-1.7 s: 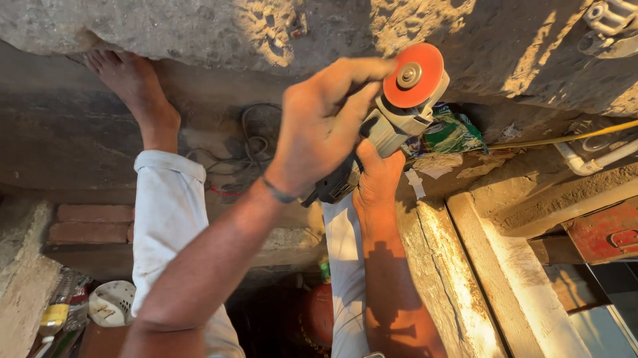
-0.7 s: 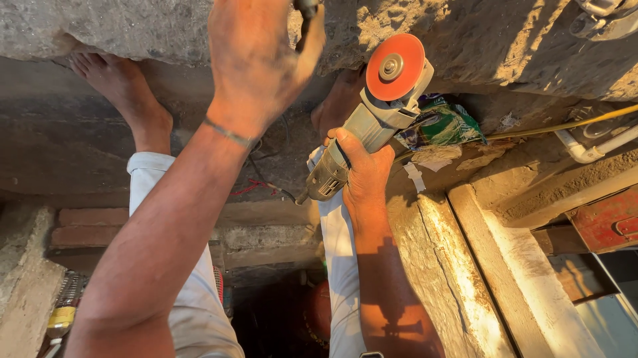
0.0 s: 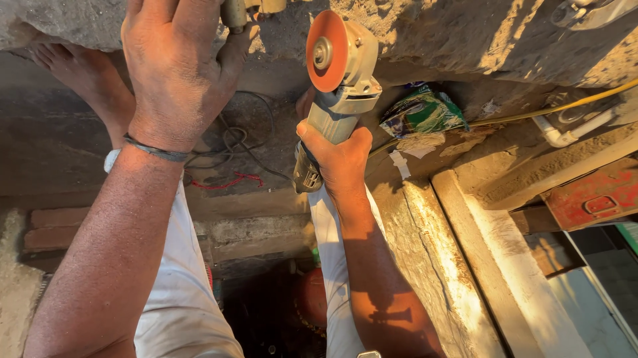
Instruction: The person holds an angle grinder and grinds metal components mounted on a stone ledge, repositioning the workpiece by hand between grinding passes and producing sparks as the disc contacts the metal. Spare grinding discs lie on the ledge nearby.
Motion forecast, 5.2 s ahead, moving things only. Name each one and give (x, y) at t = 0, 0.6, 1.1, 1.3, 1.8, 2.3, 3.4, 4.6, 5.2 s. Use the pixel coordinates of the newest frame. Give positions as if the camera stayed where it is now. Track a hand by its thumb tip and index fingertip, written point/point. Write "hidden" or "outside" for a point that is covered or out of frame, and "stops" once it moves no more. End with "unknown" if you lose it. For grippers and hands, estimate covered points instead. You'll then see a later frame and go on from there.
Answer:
angle grinder with red disc: (334, 111) (336, 98) (339, 100) (338, 100) (340, 100) (341, 98) (343, 95) (347, 89) (347, 89)
cast metal brake caliper: (244, 6) outside outside outside outside stops
left hand: (229, 41)/outside (253, 39)/(241, 6) (263, 50)/(243, 14) (259, 49)/(242, 9) (263, 46)/(241, 12) (265, 40)/(244, 8) (248, 23)/(240, 2) (246, 26)/(247, 0) (247, 28)/(248, 3)
right hand: (302, 127)/(309, 123) (305, 115)/(319, 104) (306, 114)/(318, 106) (306, 114)/(318, 106) (307, 113)/(317, 109) (309, 111)/(317, 106) (309, 109)/(315, 105) (311, 106)/(318, 101) (312, 106)/(321, 100)

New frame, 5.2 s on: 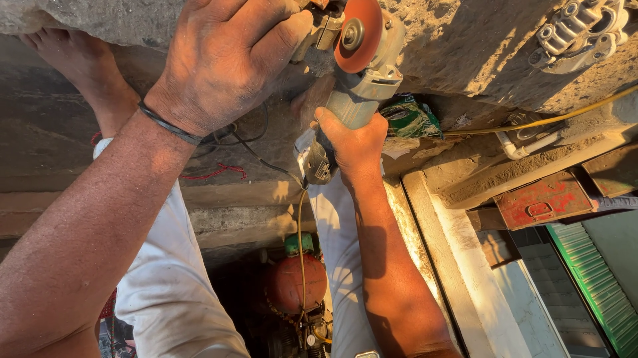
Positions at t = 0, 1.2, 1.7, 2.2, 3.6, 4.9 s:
angle grinder with red disc: (354, 99) (356, 95) (359, 107) (345, 106) (345, 104) (353, 112)
cast metal brake caliper: (317, 22) (322, 20) (319, 19) (314, 24) (317, 27) (296, 28)
left hand: (283, 44)/(292, 24) (282, 35)/(295, 20) (275, 59)/(289, 25) (282, 50)/(287, 27) (284, 29)/(297, 11) (268, 50)/(270, 18)

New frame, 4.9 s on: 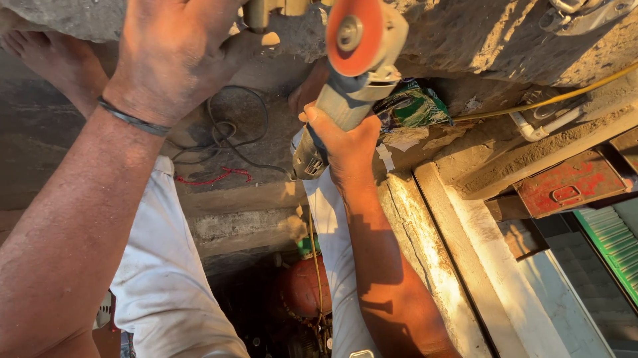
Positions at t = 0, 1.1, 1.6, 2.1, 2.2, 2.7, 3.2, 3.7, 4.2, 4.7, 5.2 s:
angle grinder with red disc: (346, 99) (335, 98) (332, 96) (339, 106) (336, 109) (339, 115) (348, 116) (351, 116) (345, 116) (336, 105) (345, 96)
cast metal brake caliper: (271, 7) (282, 8) (279, 5) outside outside outside outside outside outside outside outside
left hand: (245, 36)/outside (246, 14)/outside (242, 22)/outside (195, 23)/outside (189, 16)/outside outside outside (277, 10)/outside outside (259, 3)/outside outside
right hand: (312, 112)/(314, 104) (304, 111)/(318, 103) (301, 110)/(312, 105) (308, 120)/(312, 114) (306, 123)/(310, 117) (314, 122)/(316, 115) (326, 121)/(324, 114) (329, 122)/(325, 116) (322, 124)/(318, 118) (310, 114)/(312, 107) (317, 107)/(328, 99)

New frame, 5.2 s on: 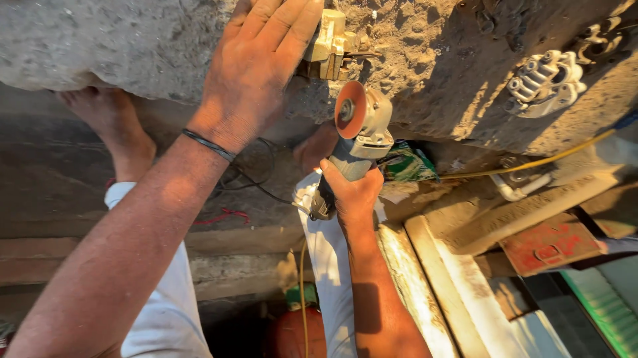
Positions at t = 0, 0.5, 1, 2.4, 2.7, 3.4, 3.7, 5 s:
angle grinder with red disc: (351, 156) (353, 154) (357, 153) (364, 150) (365, 149) (357, 151) (353, 153) (341, 155)
cast metal brake caliper: (324, 42) (329, 48) (334, 51) hidden (346, 56) (346, 62) (342, 68) (343, 70)
left hand: (276, 56)/(309, 2) (286, 54)/(312, 9) (296, 50)/(322, 9) unknown
right hand: (326, 164)/(336, 157) (326, 163)/(336, 155) (329, 161)/(341, 155) (335, 158)/(352, 152) (335, 156)/(353, 150) (329, 157)/(345, 149) (326, 159)/(340, 151) (315, 160)/(323, 158)

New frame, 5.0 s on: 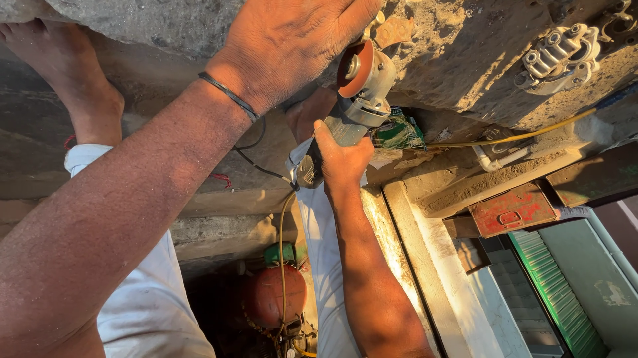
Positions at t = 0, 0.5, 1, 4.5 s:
angle grinder with red disc: (347, 120) (349, 119) (348, 136) (346, 119)
left hand: (329, 4)/outside (333, 10)/(365, 0) (357, 41)/(396, 2) unknown

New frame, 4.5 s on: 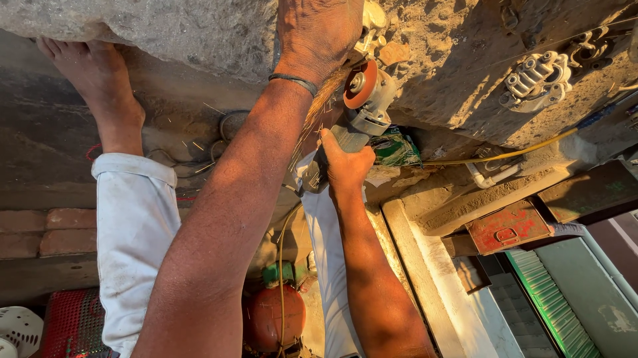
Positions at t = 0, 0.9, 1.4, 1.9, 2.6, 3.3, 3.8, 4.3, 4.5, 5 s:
angle grinder with red disc: (352, 131) (369, 144) (375, 153) (377, 153) (373, 154) (377, 152) (377, 151) (376, 153) (375, 152) (367, 146)
cast metal brake caliper: hidden (357, 59) (357, 59) (390, 28) hidden hidden outside (331, 1) (341, 4) outside
right hand: (326, 133)/(329, 133) (343, 144)/(344, 140) (358, 151)/(362, 145) (360, 151)/(357, 149) (356, 153)/(355, 148) (359, 152)/(356, 149) (361, 150)/(359, 147) (360, 152)/(357, 149) (360, 150)/(357, 147) (348, 144)/(346, 141)

